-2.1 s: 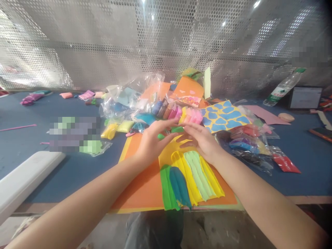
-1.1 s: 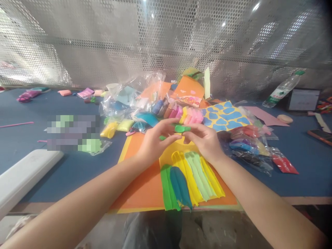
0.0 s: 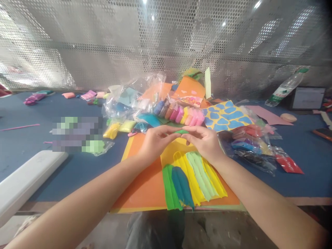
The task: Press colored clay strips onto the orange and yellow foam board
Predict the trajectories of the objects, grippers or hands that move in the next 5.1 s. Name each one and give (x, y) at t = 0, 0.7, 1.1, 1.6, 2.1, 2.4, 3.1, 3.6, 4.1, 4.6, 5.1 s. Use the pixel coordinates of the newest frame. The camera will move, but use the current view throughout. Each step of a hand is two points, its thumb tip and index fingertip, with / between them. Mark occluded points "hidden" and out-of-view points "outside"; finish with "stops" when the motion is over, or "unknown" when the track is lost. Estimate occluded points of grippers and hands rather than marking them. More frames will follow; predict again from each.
small green clay piece: (182, 132) (180, 132) (180, 131) (180, 131) (178, 131) (177, 131) (186, 140) (183, 132) (180, 133) (202, 125) (199, 182)
left hand: (180, 134)/(182, 131) (180, 133)/(181, 130) (180, 134)/(181, 125) (178, 134)/(180, 129) (179, 133)/(181, 127) (180, 132)/(180, 128) (186, 137)/(188, 141) (185, 136)/(182, 127) (180, 133)/(179, 128) (179, 149)/(186, 144) (180, 149)/(184, 147)
right hand: (181, 135)/(181, 131) (181, 135)/(180, 130) (182, 134)/(181, 128) (182, 134)/(181, 127) (181, 133)/(181, 129) (180, 138)/(179, 124) (179, 141)/(173, 134) (183, 135)/(178, 131) (183, 136)/(179, 128) (204, 132)/(203, 128) (198, 175)/(196, 177)

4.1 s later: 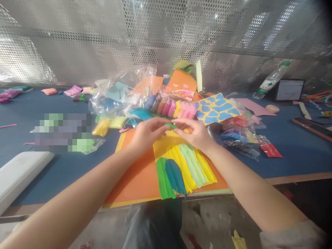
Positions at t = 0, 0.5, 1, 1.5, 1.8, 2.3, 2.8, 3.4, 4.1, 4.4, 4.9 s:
small green clay piece: (172, 127) (192, 117) (191, 172) (195, 173) (190, 168) (187, 167) (189, 171) (191, 174) (195, 181) (201, 188) (200, 171)
left hand: (172, 126)/(170, 122) (172, 143)/(179, 138) (173, 142)/(177, 140) (171, 142)/(176, 141) (171, 142)/(176, 141) (172, 142)/(176, 140) (172, 141)/(176, 139) stops
right hand: (174, 130)/(171, 122) (195, 125)/(193, 120) (190, 166)/(188, 168) (192, 168)/(185, 164) (192, 168)/(183, 158) (193, 172)/(184, 161) (193, 177)/(186, 166) (195, 187)/(191, 178) (206, 190)/(195, 186) (212, 198)/(199, 193) (213, 193)/(200, 175)

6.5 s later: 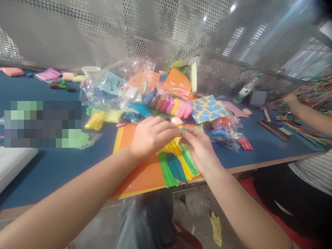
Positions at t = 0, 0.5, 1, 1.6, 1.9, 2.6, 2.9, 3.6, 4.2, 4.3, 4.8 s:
small green clay piece: (183, 129) (181, 129) (182, 131) (180, 133) (182, 134) (176, 127) (176, 124) (175, 123) (176, 123) (178, 121) (174, 125)
left hand: (177, 135)/(180, 133) (181, 126)/(185, 128) (181, 128)/(181, 135) (187, 136)/(190, 141) (186, 136)/(184, 141) (181, 130)/(185, 130) (179, 126)/(181, 130) (179, 130)/(183, 126) (178, 128)/(178, 129) (179, 130)/(180, 124) (182, 130)/(180, 131)
right hand: (181, 132)/(182, 131) (185, 133)/(181, 134) (183, 136)/(180, 127) (183, 135)/(178, 131) (179, 138)/(176, 132) (174, 130)/(172, 119) (173, 125)/(171, 123) (179, 123)/(176, 113) (183, 113)/(182, 114) (187, 112)/(183, 107) (174, 124)/(172, 123)

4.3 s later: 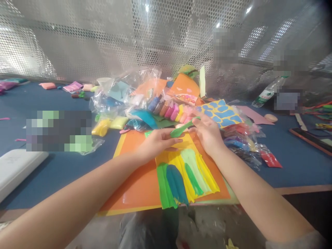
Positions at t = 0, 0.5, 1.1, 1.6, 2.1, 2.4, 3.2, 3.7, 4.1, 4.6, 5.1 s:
small green clay piece: (181, 129) (176, 133) (177, 130) (179, 136) (170, 136) (168, 134) (164, 131) (168, 132) (171, 133) (177, 132) (175, 131)
left hand: (182, 140)/(184, 133) (185, 139)/(184, 140) (181, 141)/(174, 115) (181, 132)/(187, 131) (153, 111)/(177, 117) (152, 113)/(181, 121) (138, 107)/(164, 110) (133, 103)/(157, 107) (150, 111)/(165, 108) (179, 136)/(183, 127) (179, 134)/(182, 128)
right hand: (190, 120)/(188, 113) (176, 133)/(174, 131) (177, 131)/(175, 118) (173, 139)/(170, 121) (168, 151)/(164, 127) (161, 167)/(158, 131) (164, 171)/(158, 130) (165, 166)/(158, 126) (171, 136)/(163, 119) (185, 121)/(169, 125) (176, 130)/(172, 133)

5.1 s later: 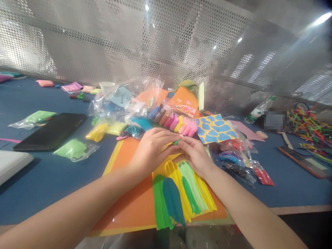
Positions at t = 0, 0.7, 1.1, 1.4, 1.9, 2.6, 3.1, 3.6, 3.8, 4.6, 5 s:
small green clay piece: (176, 142) (179, 139) (176, 138) (179, 135) (180, 140) (177, 139) (179, 137) (178, 143) (177, 142) stops
left hand: (180, 145)/(183, 140) (179, 139)/(183, 140) (178, 141)/(175, 146) (174, 135)/(172, 142) (183, 146)/(184, 145) (176, 141)/(175, 144) (179, 143)/(176, 147) (185, 149)/(184, 143) (181, 146)/(182, 146) (184, 149)/(182, 150) (184, 147)/(186, 144)
right hand: (178, 142)/(173, 144) (178, 141)/(176, 131) (177, 139)/(175, 139) (188, 131)/(186, 133) (177, 142)/(177, 137) (179, 143)/(180, 133) (184, 135)/(181, 138) (177, 146)/(175, 138) (178, 140)/(176, 139) (177, 141)/(176, 141) (177, 143)/(174, 132)

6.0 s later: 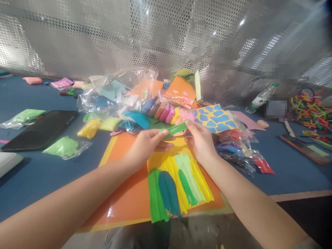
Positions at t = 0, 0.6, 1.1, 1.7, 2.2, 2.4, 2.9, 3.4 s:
small green clay piece: (176, 129) (173, 137) (171, 132) (175, 132) (179, 134) (174, 131) (171, 134) (159, 131)
left hand: (170, 129)/(171, 137) (179, 142)/(178, 146) (177, 136)/(179, 136) (176, 140)/(180, 136) (177, 139)/(179, 143) (172, 131)/(179, 135) (171, 133)/(179, 134) (144, 112)/(173, 120)
right hand: (185, 121)/(182, 123) (174, 130)/(173, 132) (170, 135)/(168, 128) (180, 128)/(178, 122) (181, 126)/(180, 126) (174, 135)/(171, 126) (171, 140)/(165, 129) (171, 146)/(155, 132)

